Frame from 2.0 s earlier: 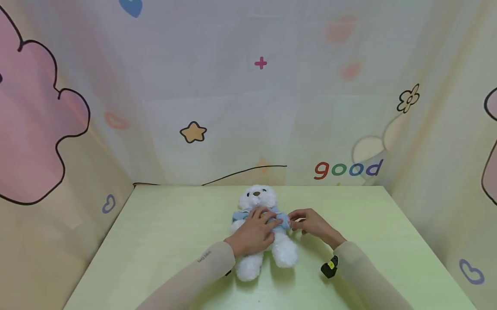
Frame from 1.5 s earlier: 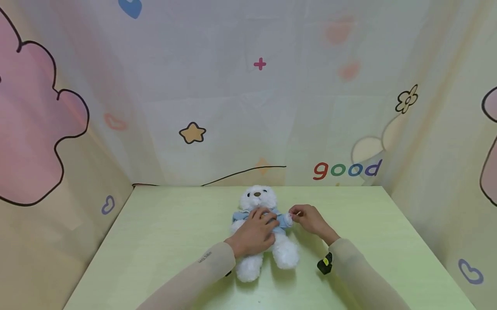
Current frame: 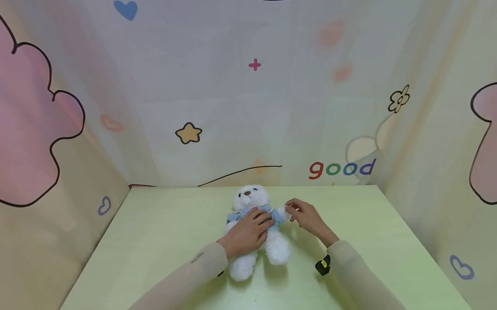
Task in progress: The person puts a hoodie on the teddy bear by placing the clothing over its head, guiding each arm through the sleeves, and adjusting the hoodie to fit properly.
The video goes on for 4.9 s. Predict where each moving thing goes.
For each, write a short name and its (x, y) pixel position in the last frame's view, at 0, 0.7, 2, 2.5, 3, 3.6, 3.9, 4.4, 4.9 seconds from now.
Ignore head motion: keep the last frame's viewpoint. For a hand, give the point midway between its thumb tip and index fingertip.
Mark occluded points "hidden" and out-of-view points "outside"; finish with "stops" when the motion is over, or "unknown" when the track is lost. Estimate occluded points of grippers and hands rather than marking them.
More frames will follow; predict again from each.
left hand: (273, 221) (253, 216) (241, 218) (246, 218) (244, 221) (243, 219) (247, 215) stops
right hand: (285, 206) (276, 210) (256, 219) (256, 221) (256, 221) (257, 225) stops

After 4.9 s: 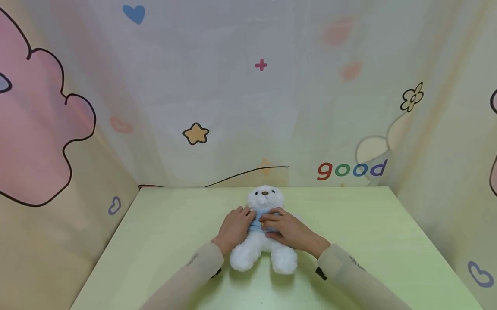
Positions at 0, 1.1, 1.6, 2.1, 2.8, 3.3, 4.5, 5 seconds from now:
left hand: (254, 216) (239, 216) (242, 214) (243, 215) (244, 212) stops
right hand: (266, 228) (259, 221) (261, 221) (260, 221) (259, 220) (260, 222) (268, 215) (294, 212)

